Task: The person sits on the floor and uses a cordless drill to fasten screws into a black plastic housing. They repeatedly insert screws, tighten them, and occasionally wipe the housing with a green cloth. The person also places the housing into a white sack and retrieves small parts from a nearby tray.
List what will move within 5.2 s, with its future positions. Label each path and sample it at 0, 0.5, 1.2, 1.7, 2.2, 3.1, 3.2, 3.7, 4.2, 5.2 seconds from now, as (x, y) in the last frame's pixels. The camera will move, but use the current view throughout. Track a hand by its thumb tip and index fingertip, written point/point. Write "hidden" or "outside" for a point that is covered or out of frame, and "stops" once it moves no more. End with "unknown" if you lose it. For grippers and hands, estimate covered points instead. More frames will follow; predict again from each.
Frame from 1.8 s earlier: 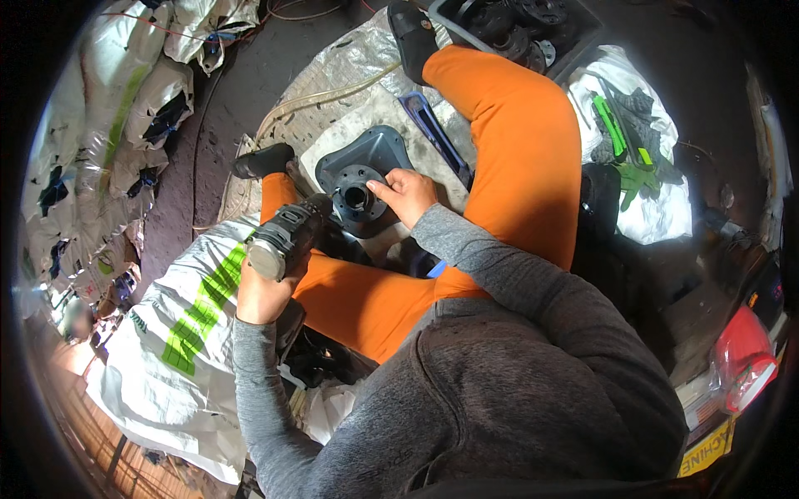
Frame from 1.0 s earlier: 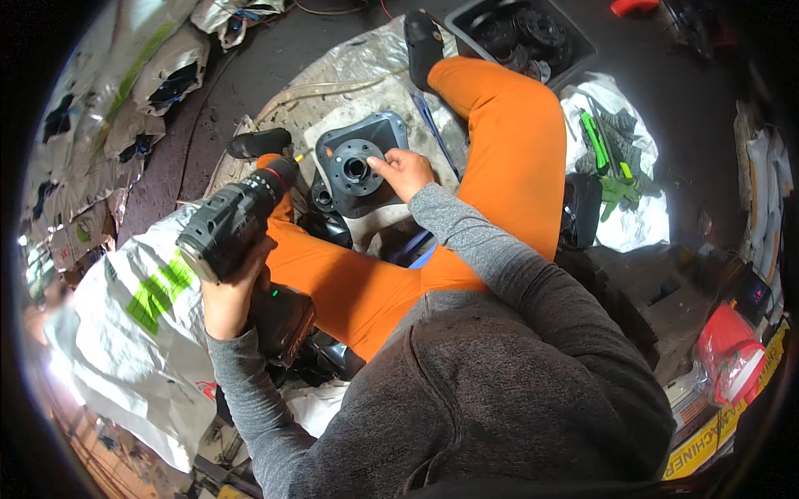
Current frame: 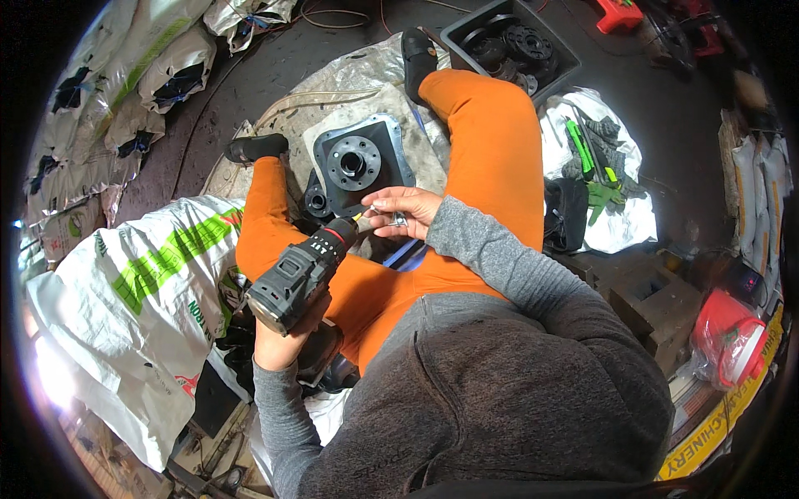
grey cordless drill: (301, 274) (302, 274) (313, 285) (302, 266) (285, 217) (301, 212) (303, 215) (304, 249) (328, 262) (319, 264)
handful of silver screws: (398, 220) (399, 217) (400, 220) (402, 217) hidden hidden hidden (407, 179) (401, 195) (401, 212)
left hand: (324, 300)/(314, 279) (324, 305)/(316, 284) (321, 303)/(313, 254) (313, 287)/(309, 249) (294, 246)/(294, 218) (297, 237)/(308, 211) (296, 239)/(304, 210) (326, 272)/(319, 250) (347, 285)/(340, 262) (325, 286)/(323, 250)
right hand: (377, 202)/(366, 203) (376, 203)/(370, 200) (370, 209)/(367, 211) (379, 189)/(375, 202) (366, 155)/(373, 166) (367, 163)/(370, 174) (365, 161)/(371, 173) (401, 151)/(387, 160) (395, 169)/(373, 174) (374, 190)/(370, 194)

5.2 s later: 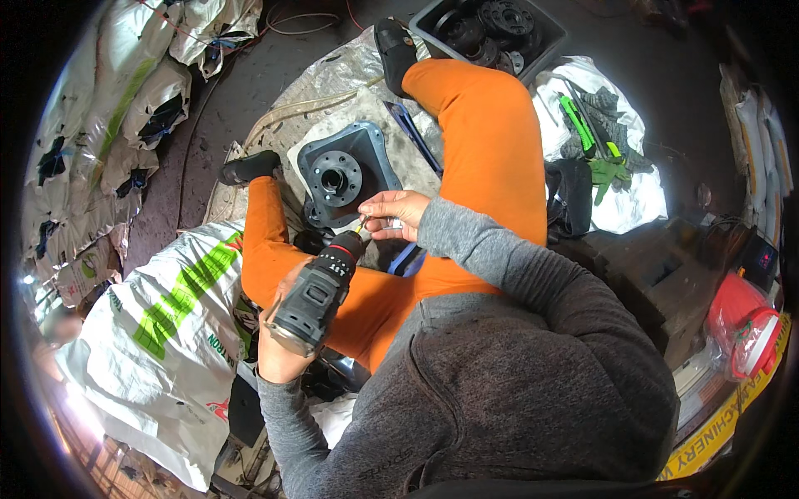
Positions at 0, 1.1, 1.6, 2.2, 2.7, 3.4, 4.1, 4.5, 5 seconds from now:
grey cordless drill: (316, 296) (313, 231) (309, 231) (326, 283) (301, 287) (325, 286) (279, 216) (285, 203) (293, 198)
handful of silver screws: (393, 223) hidden hidden (391, 192) (385, 222) (382, 219) hidden hidden hidden
left hand: (325, 315)/(317, 281) (315, 256)/(319, 220) (319, 254)/(319, 226) (348, 305)/(338, 286) (324, 307)/(308, 284) (336, 304)/(311, 261) (292, 237)/(289, 214) (293, 229)/(298, 204) (296, 234)/(300, 200)
right hand: (363, 205)/(360, 209) (344, 170)/(351, 181) (343, 169)/(353, 175) (377, 171)/(358, 176) (355, 207)/(345, 212) (356, 192)/(356, 197) (355, 166)/(359, 170) (345, 185)/(352, 184) (345, 191)/(351, 178)

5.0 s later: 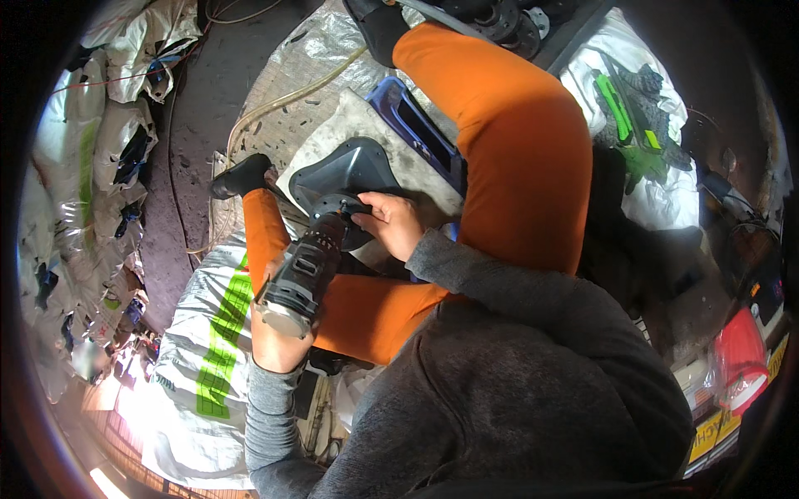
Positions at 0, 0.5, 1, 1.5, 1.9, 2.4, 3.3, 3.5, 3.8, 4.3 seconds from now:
grey cordless drill: (303, 274) (307, 353) (400, 351) stops
green utility knife: (613, 107) (613, 107) (605, 92) (653, 87) (291, 287) (320, 259) (354, 241) (358, 236) stops
left hand: (318, 310)/(311, 275) (344, 308)/(323, 271) (376, 374)/(363, 355) (394, 340)/(372, 310) (289, 275)/(278, 264) (323, 254)/(309, 237) (358, 235)/(327, 214) (366, 229)/(325, 210) stops
right hand: (353, 220)/(356, 199) (339, 200)/(345, 180) (599, 111)/(612, 107) (652, 112)/(638, 105) (342, 181)/(354, 161) (374, 155)/(390, 167) (363, 171)/(373, 173) (362, 176)/(374, 178) (361, 181)/(373, 181) (358, 184)/(373, 183)

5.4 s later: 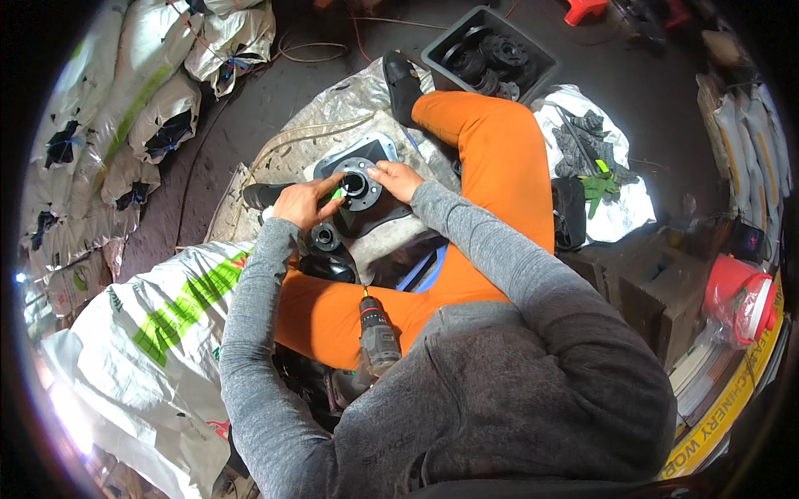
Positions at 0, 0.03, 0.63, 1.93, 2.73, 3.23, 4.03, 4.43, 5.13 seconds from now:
black plastic horn housing with flange: (358, 186) (358, 180) (370, 196) (365, 177) (373, 183) (369, 177) (375, 195) (370, 187) (382, 195)
green utility knife: (337, 195) (337, 190) (341, 206) (357, 203) (348, 182) (345, 187) (349, 189) (345, 194) (342, 186)
left hand: (341, 202)/(342, 172) (341, 200)/(342, 171) (347, 212)/(343, 189) (367, 205)/(346, 179) (353, 194)/(350, 171) (353, 194)/(353, 169) (352, 204)/(355, 181) (350, 204)/(351, 181) (352, 193)/(360, 165)
right hand: (368, 172)/(376, 182) (367, 168)/(376, 179) (356, 180)/(380, 177) (360, 158)/(383, 172) (358, 159)/(372, 169) (378, 169)/(380, 167) (361, 173)/(368, 171) (377, 197)/(391, 204) (392, 195)/(401, 194)

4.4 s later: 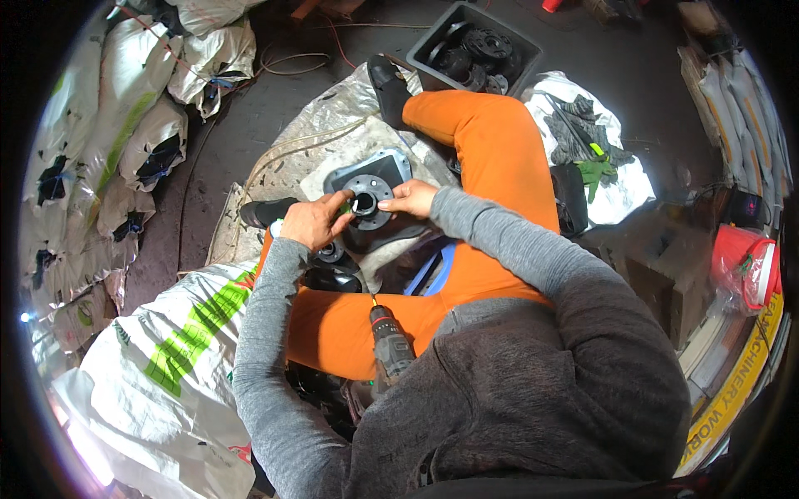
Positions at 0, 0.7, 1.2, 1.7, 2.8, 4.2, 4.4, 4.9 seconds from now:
black plastic horn housing with flange: (368, 198) (382, 205) (330, 251) (308, 381) hidden hidden hidden hidden
green utility knife: (346, 208) (342, 204) (284, 317) (274, 389) (566, 138) (572, 147) stops
black plastic horn housing: hidden hidden hidden hidden hidden (348, 187) (366, 196) (369, 198)
black round flange with holes: hidden hidden hidden hidden hidden (430, 101) (381, 177) (368, 189)
left hand: (351, 218)/(349, 194) (351, 207)/(357, 177) (281, 272)/(264, 261) (288, 393)/(262, 380) (262, 289)/(269, 279) (305, 216)/(314, 213) (350, 224)/(338, 223) (372, 312)/(361, 295)
right hand: (377, 208)/(392, 213) (392, 204)/(400, 202) (359, 202)/(347, 210) (369, 190)/(380, 223) (556, 149)/(564, 143) (457, 91)/(448, 105) (399, 162)/(402, 176) (372, 176)/(394, 184)

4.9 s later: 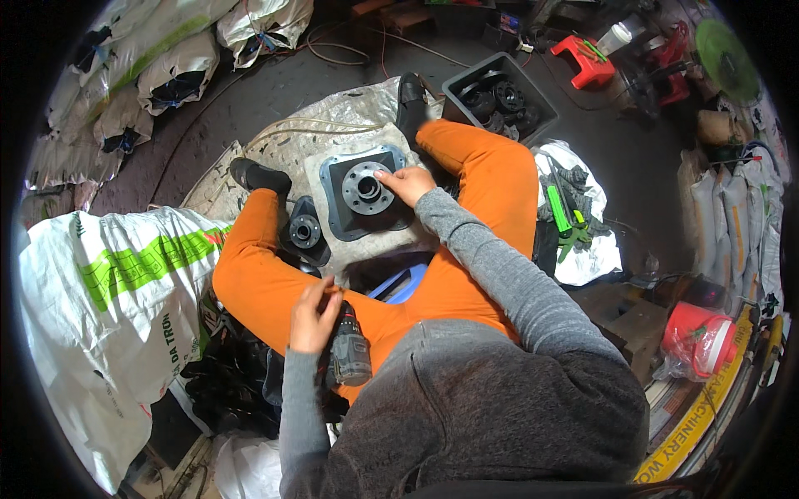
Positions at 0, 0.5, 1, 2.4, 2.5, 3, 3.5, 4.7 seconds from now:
grey cordless drill: (350, 349) (347, 339) (304, 319) (311, 303) (313, 303) (318, 311) (287, 204) (312, 167)
silver screw: hidden hidden hidden (374, 252) (374, 251) (389, 265) (344, 174) hidden
left hand: (336, 300)/(330, 281) (348, 363)/(323, 325) (317, 340)/(308, 315) (324, 338)/(316, 312) (325, 337)/(317, 311) (322, 344)/(321, 314) (295, 239)/(292, 223) (298, 207)/(294, 193)
right hand: (376, 176)/(391, 191) (367, 174)/(386, 189) (375, 157)/(382, 174) (383, 244)/(370, 245) (383, 246)/(370, 247) (392, 254)/(379, 261) (376, 179)/(380, 189) (361, 178)/(369, 186)

